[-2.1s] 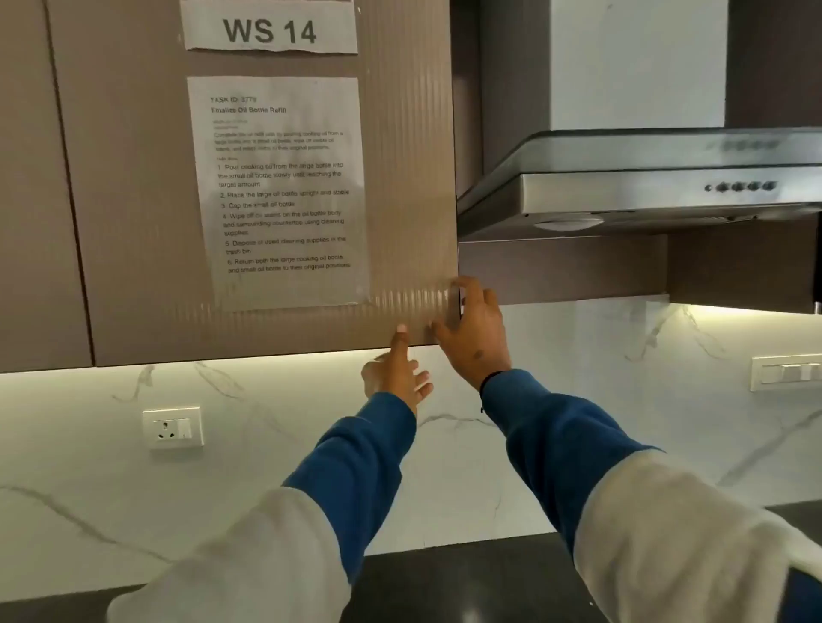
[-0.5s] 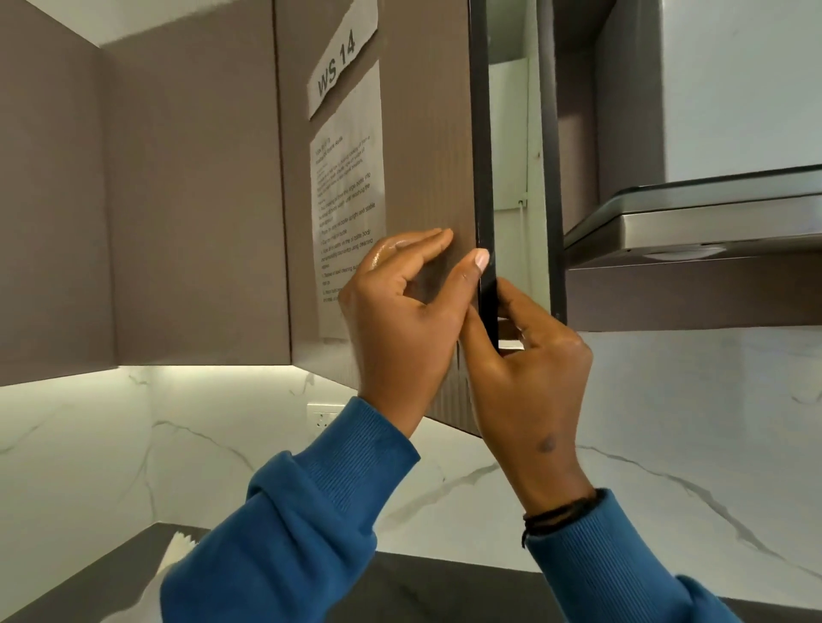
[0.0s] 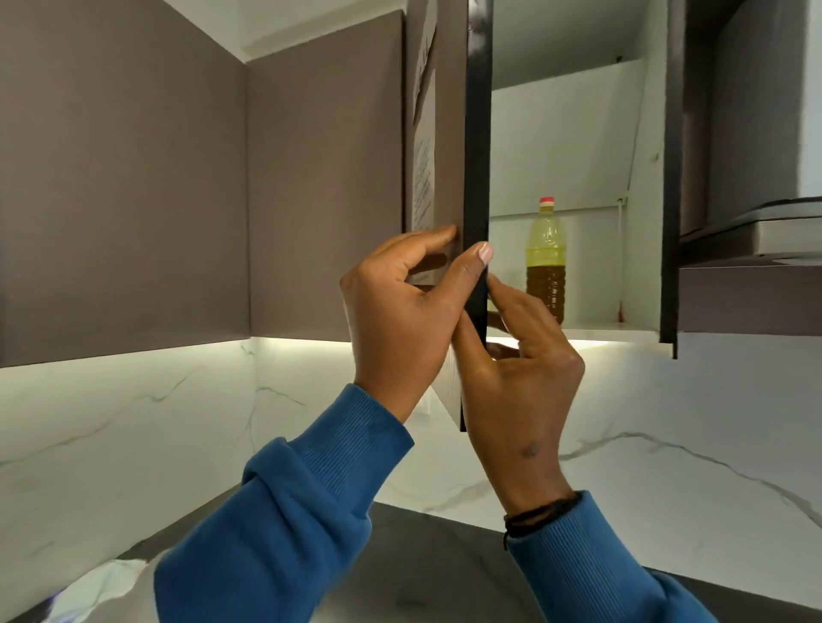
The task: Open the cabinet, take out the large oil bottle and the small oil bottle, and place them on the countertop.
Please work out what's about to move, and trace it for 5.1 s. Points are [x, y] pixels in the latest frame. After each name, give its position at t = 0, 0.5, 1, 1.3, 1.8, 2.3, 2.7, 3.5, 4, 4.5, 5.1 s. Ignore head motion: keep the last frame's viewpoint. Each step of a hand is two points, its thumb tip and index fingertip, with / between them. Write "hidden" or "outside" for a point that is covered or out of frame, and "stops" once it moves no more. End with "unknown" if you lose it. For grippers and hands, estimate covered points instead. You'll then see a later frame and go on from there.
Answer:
brown cabinet door with paper notices: [447, 180] [379, 169] [338, 171] [329, 174] [320, 213] stops
large plastic oil bottle: [546, 263] [546, 263] [546, 263] [546, 263] [546, 263] [546, 263] [546, 263] [549, 267] [569, 262] [599, 374] [609, 537]
red bottle cap: [547, 202] [547, 202] [547, 202] [547, 202] [547, 202] [547, 202] [547, 202] [549, 200] [572, 177] [598, 294] [603, 498]
left hand: [473, 239]/[450, 222] [282, 255]/[262, 241] [174, 271]/[150, 250] [174, 290]/[149, 268] [277, 298]/[271, 275] [503, 326]/[495, 312] [549, 291]/[529, 277] [543, 270]/[534, 272] [563, 268]/[555, 265] [590, 397]/[580, 376] [607, 617]/[602, 583]
right hand: [454, 309]/[485, 270] [259, 333]/[286, 284] [183, 341]/[206, 301] [196, 344]/[209, 307] [296, 353]/[305, 325] [520, 327]/[524, 312] [561, 293]/[569, 282] [545, 274]/[555, 269] [565, 276]/[575, 266] [599, 403]/[600, 375] [604, 614]/[618, 577]

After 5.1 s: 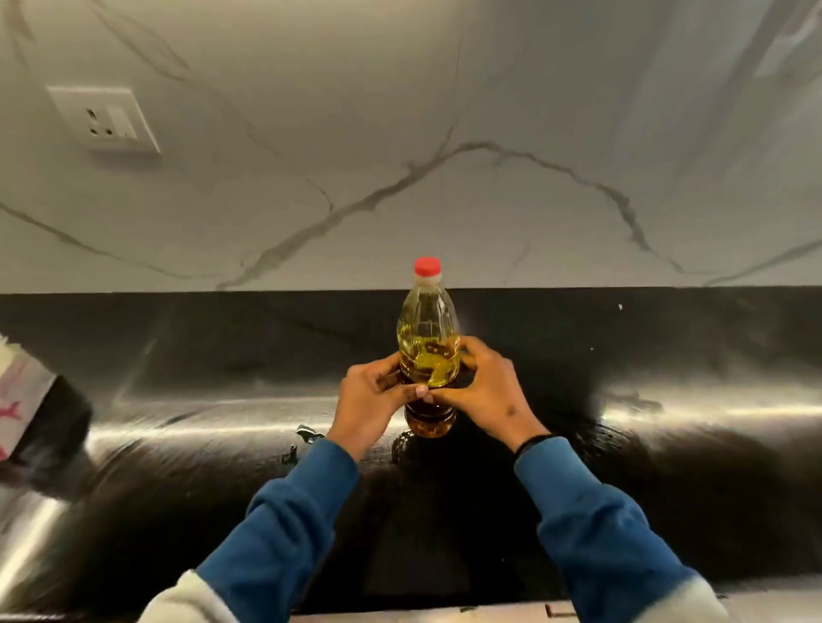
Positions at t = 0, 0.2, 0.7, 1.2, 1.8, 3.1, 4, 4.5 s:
large plastic oil bottle: [429, 353] [436, 374] [436, 364] stops
small glass oil bottle: outside outside outside outside outside outside [282, 378] [296, 419]
black cap with yellow brush: outside outside outside outside outside outside [265, 331] [288, 390]
red bottle cap: [428, 266] [445, 314] stops
left hand: [424, 394]/[422, 358] [428, 411]/[424, 365] [420, 412]/[398, 376] [308, 237]/[308, 227] outside outside [312, 378]/[281, 342] [317, 427]/[294, 396]
right hand: [420, 397]/[441, 343] [422, 412]/[446, 365] [431, 420]/[450, 411] [299, 262]/[297, 250] outside outside [296, 393]/[281, 354] [316, 433]/[300, 394]

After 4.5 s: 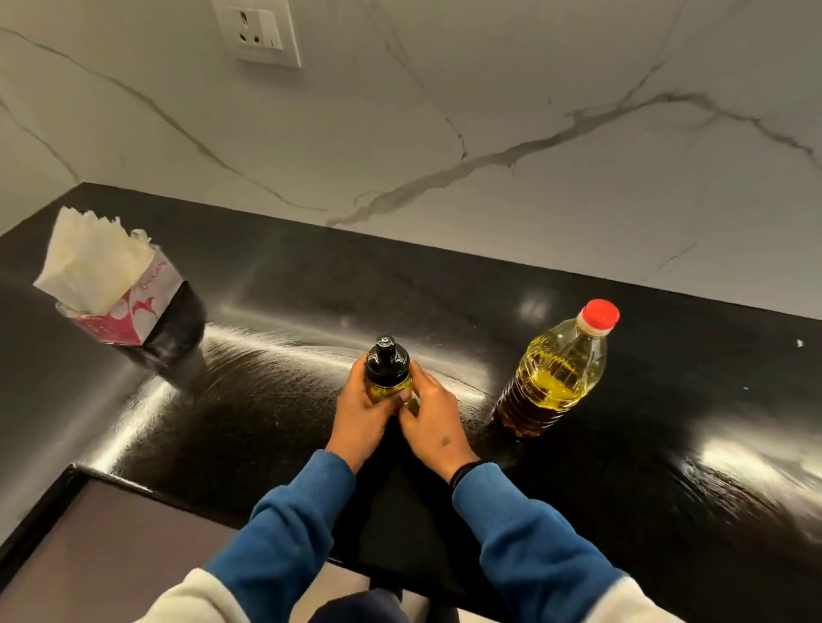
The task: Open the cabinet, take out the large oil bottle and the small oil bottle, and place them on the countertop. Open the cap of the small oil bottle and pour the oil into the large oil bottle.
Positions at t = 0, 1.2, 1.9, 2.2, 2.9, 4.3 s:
small glass oil bottle: [388, 383] [374, 389] [374, 387] stops
black cap with yellow brush: [387, 353] [368, 357] [366, 356] [367, 356] [378, 333] [412, 351]
left hand: [408, 398]/[390, 359] [399, 376]/[381, 344] [397, 385]/[382, 343] stops
right hand: [406, 405]/[397, 359] [365, 346]/[392, 348] [364, 354]/[376, 346] [368, 353]/[370, 349] [389, 325]/[383, 314] [427, 333]/[429, 337]

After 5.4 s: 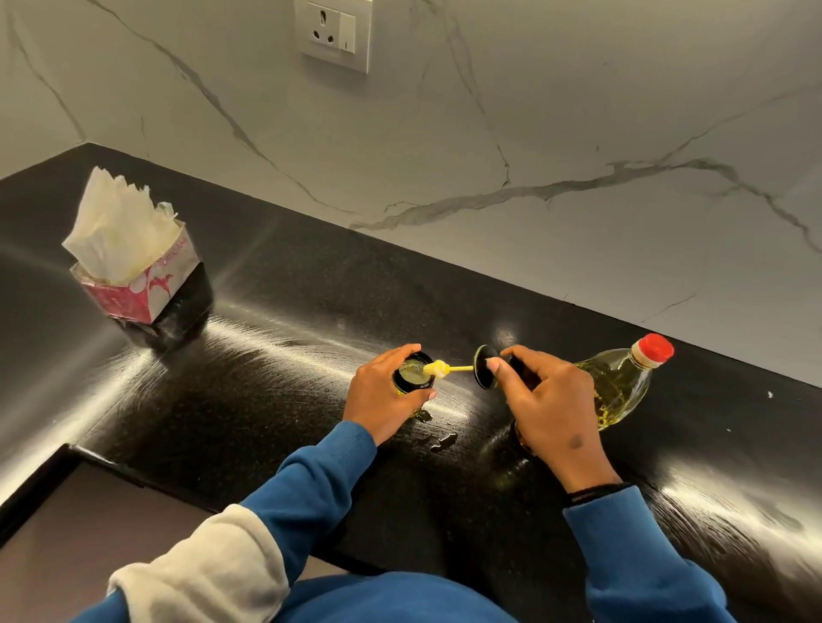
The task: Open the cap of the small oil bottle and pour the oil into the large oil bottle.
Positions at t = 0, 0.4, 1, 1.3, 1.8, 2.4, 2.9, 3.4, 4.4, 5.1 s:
large plastic oil bottle: [609, 390] [609, 390] [609, 390] [609, 390] [609, 390] [609, 390] [609, 390] [639, 416] [646, 427] [643, 420]
black cap with yellow brush: [483, 367] [484, 370] [490, 399] [472, 427] [460, 442] [460, 443] [468, 421] [476, 400] stops
red bottle cap: [656, 347] [656, 347] [656, 347] [656, 347] [656, 347] [656, 347] [656, 347] [661, 343] [631, 339] [624, 336]
left hand: [436, 393]/[418, 344] [435, 394]/[417, 345] [448, 385]/[439, 350] [461, 425]/[465, 416] [449, 434]/[453, 432] [457, 426]/[458, 426] [534, 390]/[538, 388] [649, 358]/[655, 334] [635, 368]/[645, 383] [652, 363]/[657, 367]
right hand: [494, 361]/[495, 360] [496, 363]/[496, 359] [503, 404]/[506, 409] [469, 437]/[479, 442] [456, 455]/[465, 456] [467, 439]/[476, 444] [549, 385]/[550, 392] [675, 341]/[684, 334] [648, 354]/[634, 332] [638, 339]/[658, 326]

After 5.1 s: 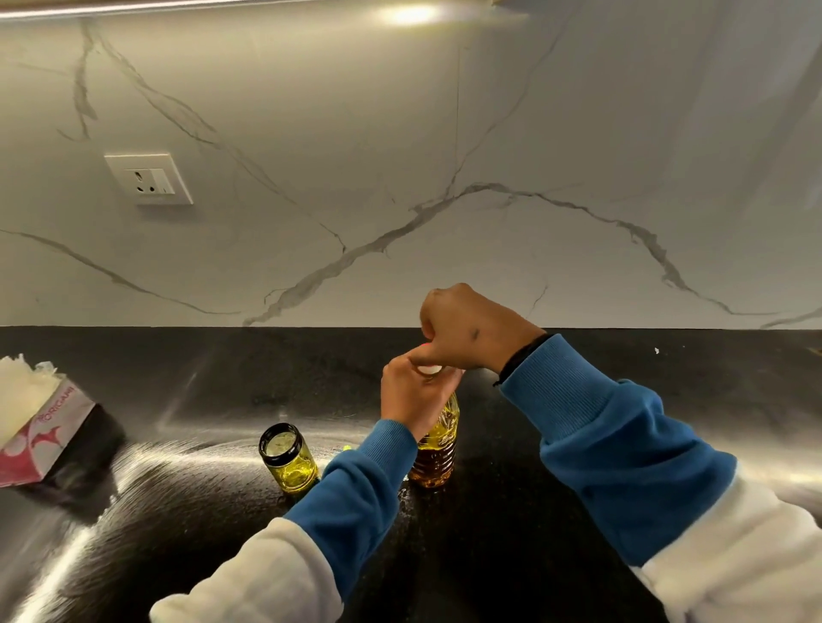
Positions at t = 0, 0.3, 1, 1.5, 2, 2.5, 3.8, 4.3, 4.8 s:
red bottle cap: [425, 352] [425, 351] [426, 351] [425, 353] [422, 353] [425, 351] [465, 369] [493, 499] [499, 521]
left hand: [459, 367]/[457, 370] [457, 369]/[448, 383] [458, 369]/[449, 381] [457, 370]/[449, 381] [455, 370]/[445, 386] [456, 371]/[447, 384] [458, 379]/[452, 376] stops
right hand: [405, 355]/[424, 337] [417, 357]/[415, 343] [410, 363]/[409, 339] [413, 364]/[405, 338] [413, 364]/[403, 339] [416, 352]/[412, 342] [454, 383]/[468, 369] [492, 509]/[502, 512] [484, 518]/[501, 515]

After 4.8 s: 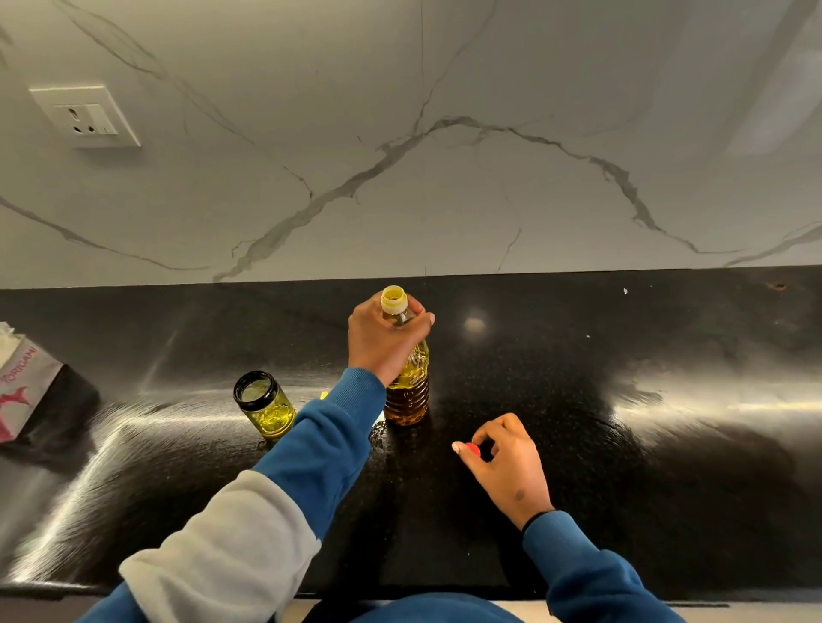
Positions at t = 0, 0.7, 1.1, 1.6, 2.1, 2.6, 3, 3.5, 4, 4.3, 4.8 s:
large plastic oil bottle: [406, 366] [393, 360] [345, 379] [318, 391] [319, 410] [322, 426] [323, 430] [328, 434] [335, 430] stops
left hand: [430, 318]/[421, 315] [418, 357]/[383, 324] [356, 356]/[320, 339] [319, 361]/[298, 354] [302, 365]/[293, 365] [291, 378]/[284, 379] [281, 374]/[280, 380] [271, 371]/[283, 380] [281, 371]/[287, 382] stops
right hand: [456, 447]/[472, 444] [371, 404]/[395, 352] [343, 420]/[351, 355] [320, 440]/[310, 343] [330, 445]/[296, 353] [327, 459]/[297, 367] [325, 466]/[289, 370] [323, 465]/[286, 369] [324, 463]/[285, 368] [326, 462]/[288, 367] [331, 460]/[289, 369]

